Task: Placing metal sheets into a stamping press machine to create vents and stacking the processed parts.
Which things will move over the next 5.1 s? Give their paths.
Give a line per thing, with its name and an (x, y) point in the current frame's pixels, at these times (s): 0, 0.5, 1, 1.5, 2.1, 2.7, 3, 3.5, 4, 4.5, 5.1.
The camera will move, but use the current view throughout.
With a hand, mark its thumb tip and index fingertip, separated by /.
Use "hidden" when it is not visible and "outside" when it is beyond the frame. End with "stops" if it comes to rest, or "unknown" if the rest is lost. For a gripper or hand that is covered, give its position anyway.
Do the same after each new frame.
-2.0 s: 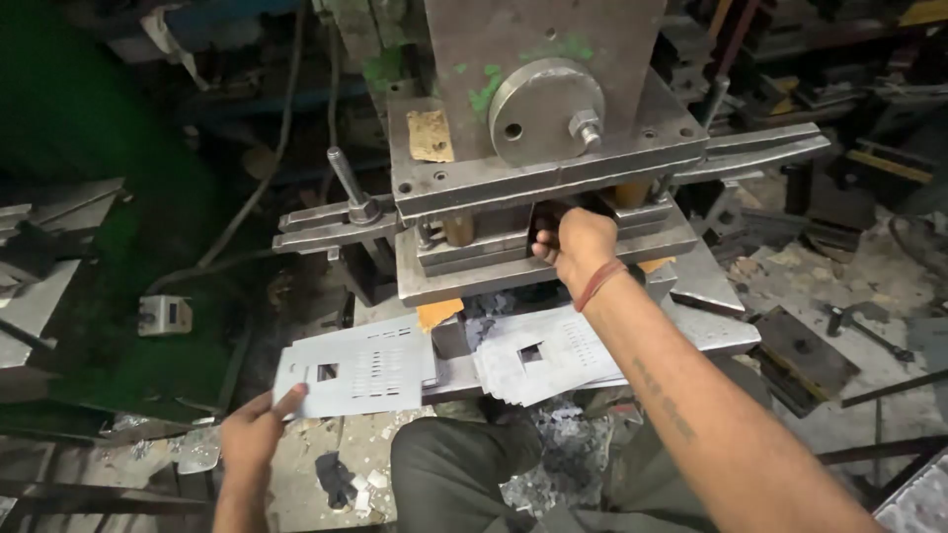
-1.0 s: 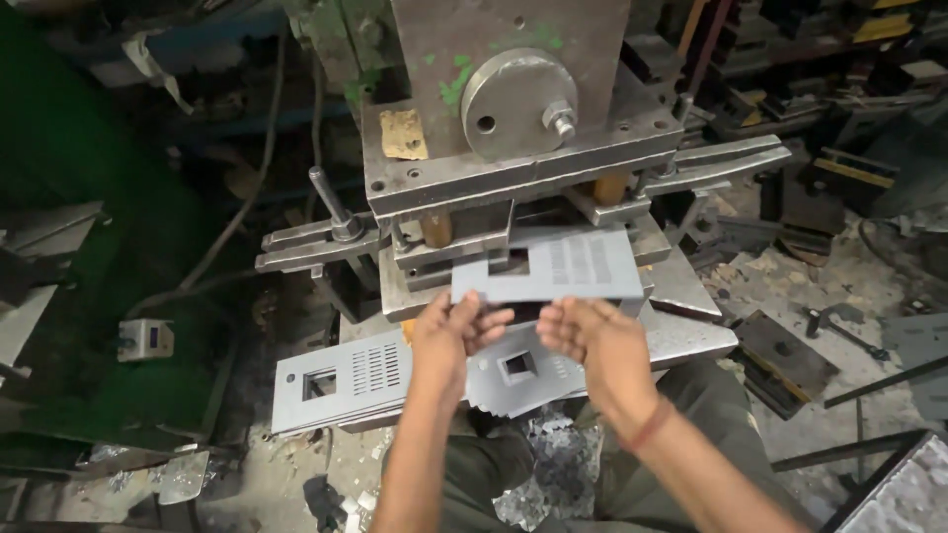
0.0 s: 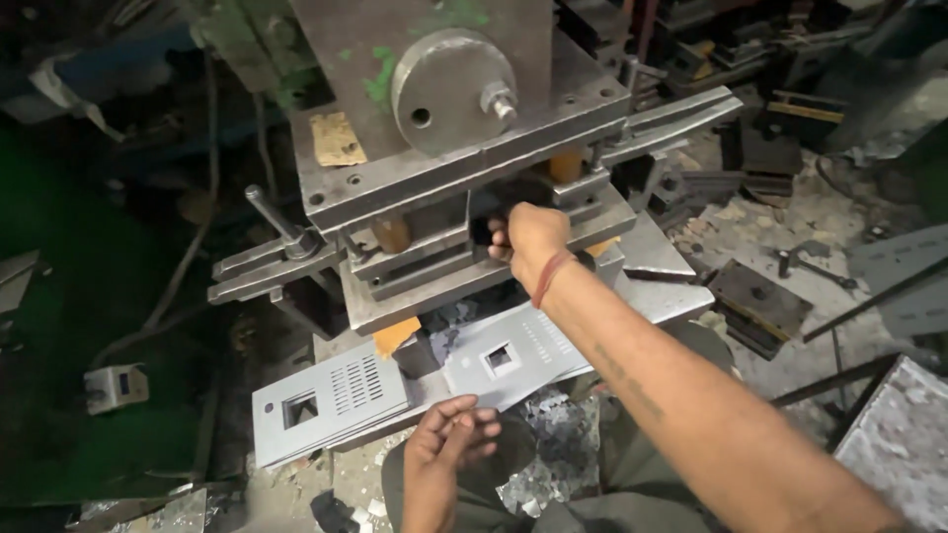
grey vented metal sheet: (330, 400) (330, 400) (280, 408) (417, 395) (509, 275) hidden hidden hidden (519, 301) (519, 356) (519, 356)
grey vented metal sheet: hidden hidden (322, 404) (322, 404) (322, 404) (322, 404) (322, 404) (296, 406) (261, 471) (505, 284) hidden
left hand: (466, 417)/(474, 401) (280, 411)/(243, 396) (213, 431)/(209, 440) (344, 458)/(347, 454) (440, 308)/(449, 303) (436, 389)/(444, 367) (271, 414)/(264, 397) (244, 426)/(203, 435) outside/(187, 521) (440, 312)/(449, 307) (420, 410)/(428, 387)
right hand: (516, 218)/(502, 215) (505, 220)/(488, 219) (513, 216)/(496, 219) (546, 404)/(554, 430) (550, 303)/(534, 301) (506, 216)/(491, 218) (513, 223)/(496, 218) (511, 219)/(494, 223) (568, 335)/(550, 330) (552, 308)/(533, 307) (504, 224)/(492, 223)

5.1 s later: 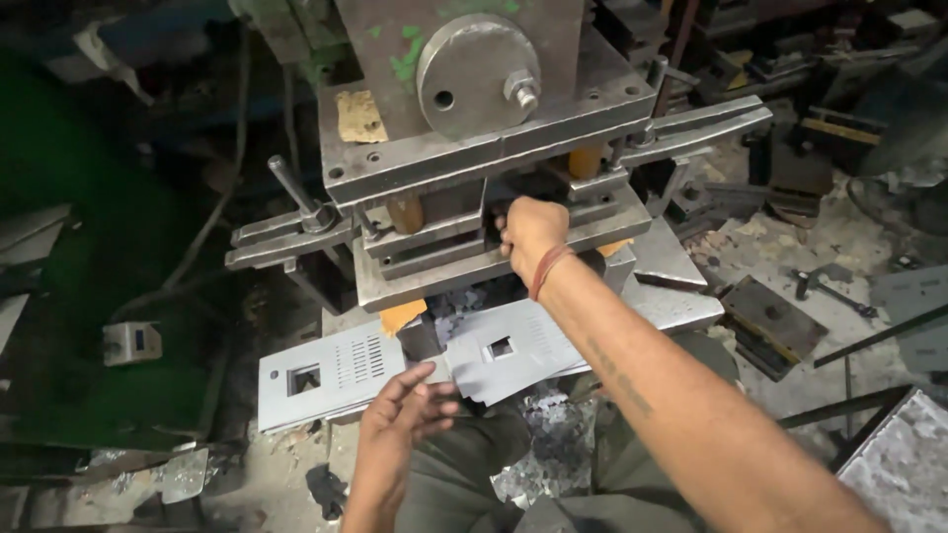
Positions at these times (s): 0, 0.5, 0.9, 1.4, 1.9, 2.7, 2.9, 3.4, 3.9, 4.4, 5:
grey vented metal sheet: (333, 372) (333, 372) (276, 388) (326, 398) (523, 245) hidden hidden hidden (519, 339) stops
grey vented metal sheet: hidden hidden (333, 374) (333, 374) (333, 374) (333, 374) (333, 368) (235, 409) (417, 373) (521, 233) hidden
left hand: (420, 387)/(430, 366) (304, 380)/(253, 383) (225, 407)/(203, 418) (249, 454)/(253, 435) (440, 269)/(452, 265) (269, 380)/(253, 366) (287, 385)/(276, 422) (152, 448)/(160, 445) (342, 423)/(343, 407) (428, 267)/(449, 264) (356, 400)/(356, 371)
right hand: (519, 213)/(508, 211) (521, 213)/(502, 212) (522, 210)/(506, 200) (554, 364)/(546, 384) (559, 254)/(546, 254) (525, 213)/(510, 208) (528, 215)/(510, 206) (524, 211)/(505, 211) (563, 378)/(553, 385) (553, 237)/(540, 238) (520, 208)/(506, 206)

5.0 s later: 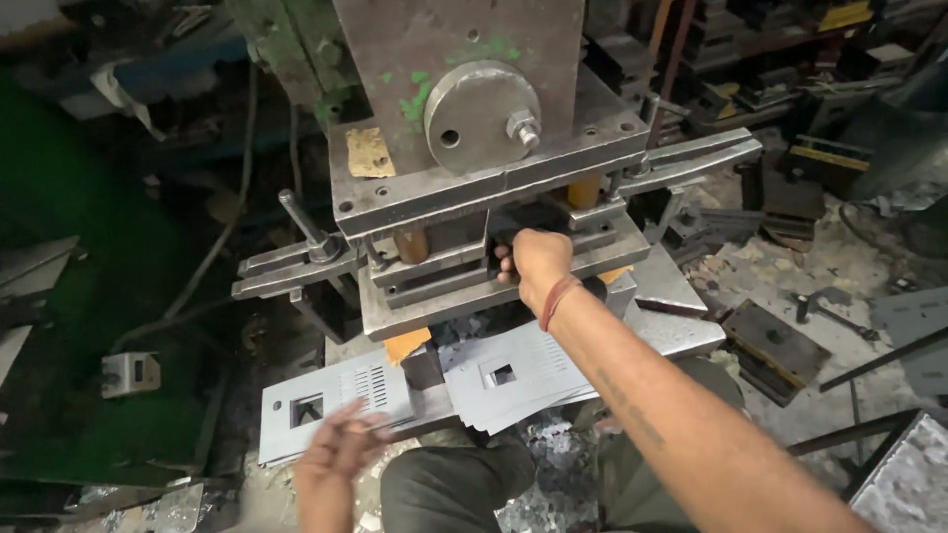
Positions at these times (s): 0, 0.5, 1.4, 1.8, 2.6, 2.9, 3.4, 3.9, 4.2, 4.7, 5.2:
grey vented metal sheet: (335, 400) (335, 400) (310, 427) (353, 420) hidden hidden hidden hidden (488, 269) (514, 402) (514, 402)
grey vented metal sheet: hidden hidden hidden hidden (334, 413) (334, 413) (334, 413) (334, 413) (272, 446) (454, 384) (522, 250)
left hand: (358, 434)/(359, 404) (280, 424)/(252, 436) (256, 441)/(216, 450) (280, 478)/(259, 463) (441, 363)/(454, 342) (445, 413)/(455, 396) (379, 442)/(380, 411) (286, 424)/(264, 440) (194, 471)/(200, 482) (382, 425)/(390, 409) (431, 307)/(444, 296)
right hand: (520, 241)/(506, 239) (526, 244)/(509, 237) (586, 408)/(580, 433) (476, 493)/(453, 442) (534, 247)/(520, 234) (526, 241)/(510, 241) (526, 248)/(507, 243) (523, 248)/(507, 237) (527, 252)/(514, 254) (549, 423)/(541, 431) (549, 261)/(526, 256)

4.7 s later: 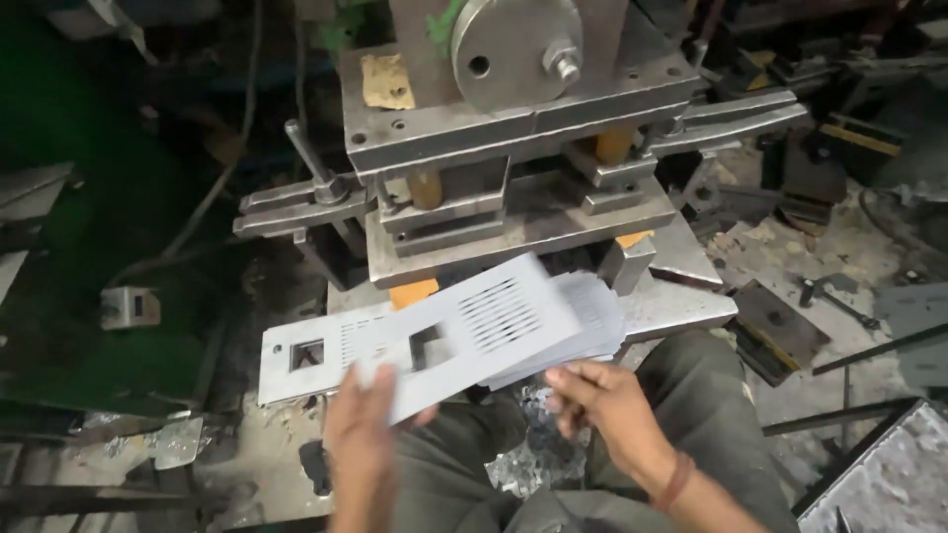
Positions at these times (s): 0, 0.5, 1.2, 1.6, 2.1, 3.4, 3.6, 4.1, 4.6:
grey vented metal sheet: (462, 333) (541, 201) hidden hidden (543, 317) (528, 335) stops
grey vented metal sheet: (329, 351) (329, 351) (329, 351) (320, 357) (264, 388) (529, 223) (525, 218) (528, 214) hidden
left hand: (386, 369)/(395, 354) (443, 251)/(456, 243) (281, 361)/(258, 342) (278, 365)/(241, 371) (176, 433)/(186, 420) (464, 259)/(484, 262) (476, 268)/(494, 265) (470, 243)/(502, 256) (505, 358)/(519, 347)
right hand: (556, 379)/(547, 387) (568, 215)/(544, 209) (550, 196)/(534, 189) (548, 190)/(528, 185) (587, 348)/(571, 359) (570, 247)/(567, 257) (556, 252)/(556, 258) (557, 226)/(553, 229) (555, 197)/(544, 187)

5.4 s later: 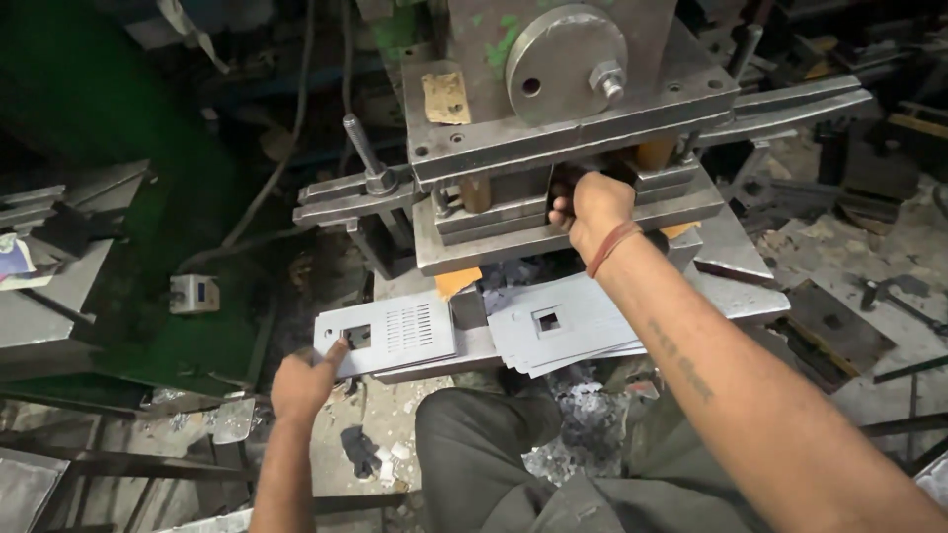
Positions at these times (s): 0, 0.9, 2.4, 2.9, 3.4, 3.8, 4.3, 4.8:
grey vented metal sheet: (385, 330) (553, 265) hidden hidden hidden hidden (579, 310) (579, 310)
grey vented metal sheet: hidden (380, 335) (380, 335) (380, 335) (384, 330) (348, 336) (403, 347) (582, 218)
left hand: (341, 345)/(325, 372) (483, 293)/(487, 279) (476, 365)/(488, 348) (468, 362)/(469, 341) (347, 340)/(320, 343) (301, 346)/(263, 346) (326, 379)/(328, 367) (495, 240)/(508, 237)
right hand: (588, 184)/(569, 177) (607, 309)/(590, 300) (599, 186)/(584, 177) (583, 186)/(567, 183) (589, 182)/(572, 175) (593, 182)/(573, 174) (617, 338)/(609, 364) (626, 235)/(611, 231)

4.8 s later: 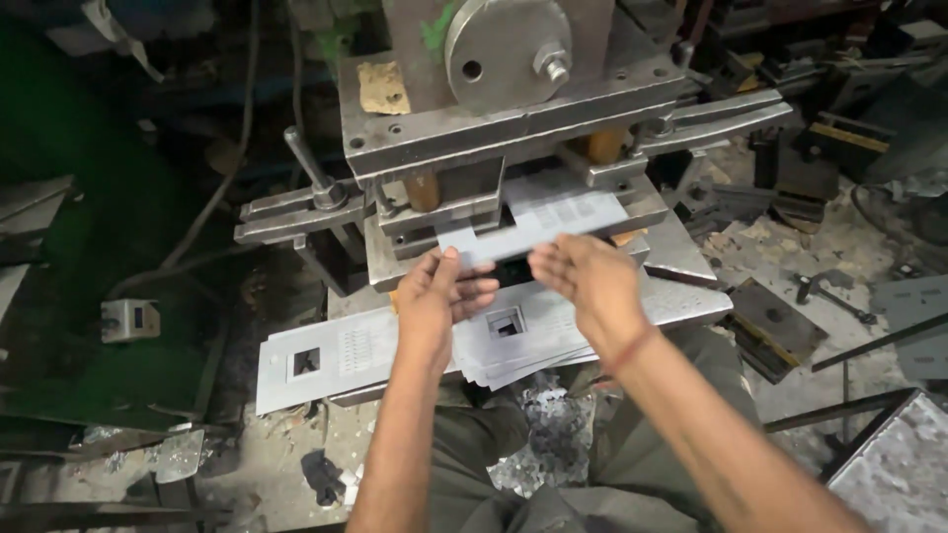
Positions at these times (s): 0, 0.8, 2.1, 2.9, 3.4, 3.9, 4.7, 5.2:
grey vented metal sheet: (533, 227) hidden hidden (528, 322) (528, 322) (528, 322) hidden hidden
grey vented metal sheet: (332, 357) (332, 357) (502, 307) hidden hidden (539, 190) (529, 324) (529, 324)
grey vented metal sheet: hidden hidden (340, 350) (340, 350) (340, 350) (284, 359) (527, 237) hidden
left hand: (446, 251)/(460, 248) (340, 350)/(345, 354) (436, 338)/(439, 320) (465, 348)/(476, 330) (279, 363)/(260, 344) (218, 378)/(205, 383) (457, 260)/(462, 254) (438, 358)/(447, 339)
right hand: (574, 241)/(560, 239) (537, 197)/(519, 191) (560, 350)/(547, 346) (550, 189)/(533, 184) (546, 195)/(530, 188) (543, 200)/(528, 203) (569, 258)/(553, 257) (542, 196)/(533, 194)

